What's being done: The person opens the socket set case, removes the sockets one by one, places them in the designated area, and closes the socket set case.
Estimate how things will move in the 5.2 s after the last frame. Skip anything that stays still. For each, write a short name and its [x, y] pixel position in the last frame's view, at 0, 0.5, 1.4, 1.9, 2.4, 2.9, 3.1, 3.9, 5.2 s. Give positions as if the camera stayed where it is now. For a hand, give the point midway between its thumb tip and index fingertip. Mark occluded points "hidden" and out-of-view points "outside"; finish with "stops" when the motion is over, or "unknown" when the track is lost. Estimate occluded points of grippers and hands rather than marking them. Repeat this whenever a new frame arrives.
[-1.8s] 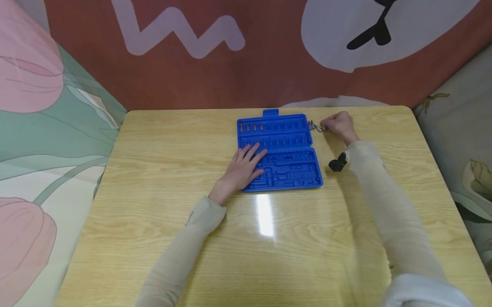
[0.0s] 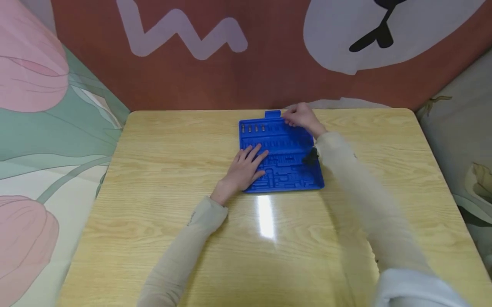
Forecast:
small chrome bit socket: [264, 129] [264, 129] [262, 128] [264, 126] [269, 124] [301, 119] [320, 120] [328, 128] [326, 129]
right hand: [286, 117] [268, 125] [264, 123] [265, 120] [271, 117] [304, 112] [322, 114] [332, 122] [332, 121]

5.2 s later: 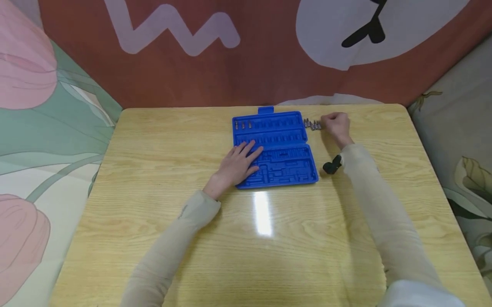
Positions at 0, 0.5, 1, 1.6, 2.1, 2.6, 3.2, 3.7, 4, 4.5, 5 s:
small chrome bit socket: [251, 125] [251, 125] [251, 125] [250, 126] [252, 123] [257, 124] [276, 123] [328, 116] [328, 125] [324, 125] [323, 126]
right hand: [325, 118] [278, 109] [253, 121] [251, 120] [254, 119] [257, 118] [278, 116] [327, 113] [328, 119] [325, 122] [324, 122]

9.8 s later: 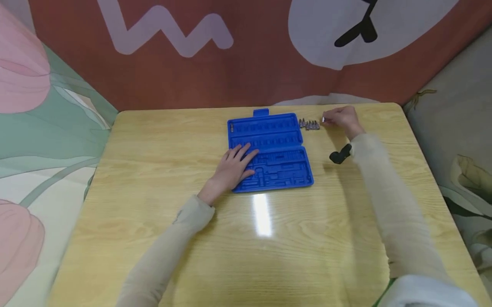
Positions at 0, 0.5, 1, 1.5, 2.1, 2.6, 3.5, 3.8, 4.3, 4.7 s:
right hand: [326, 113] [324, 120] [322, 121] [323, 120] [325, 120] [323, 124] stops

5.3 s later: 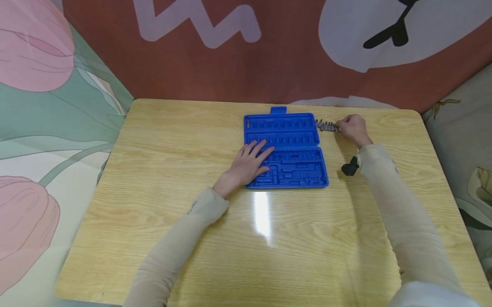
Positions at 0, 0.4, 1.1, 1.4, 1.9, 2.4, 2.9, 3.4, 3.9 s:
right hand: [341, 127] [342, 127] [342, 121] [327, 113] [256, 119] [253, 123] [247, 121] [248, 119] unknown

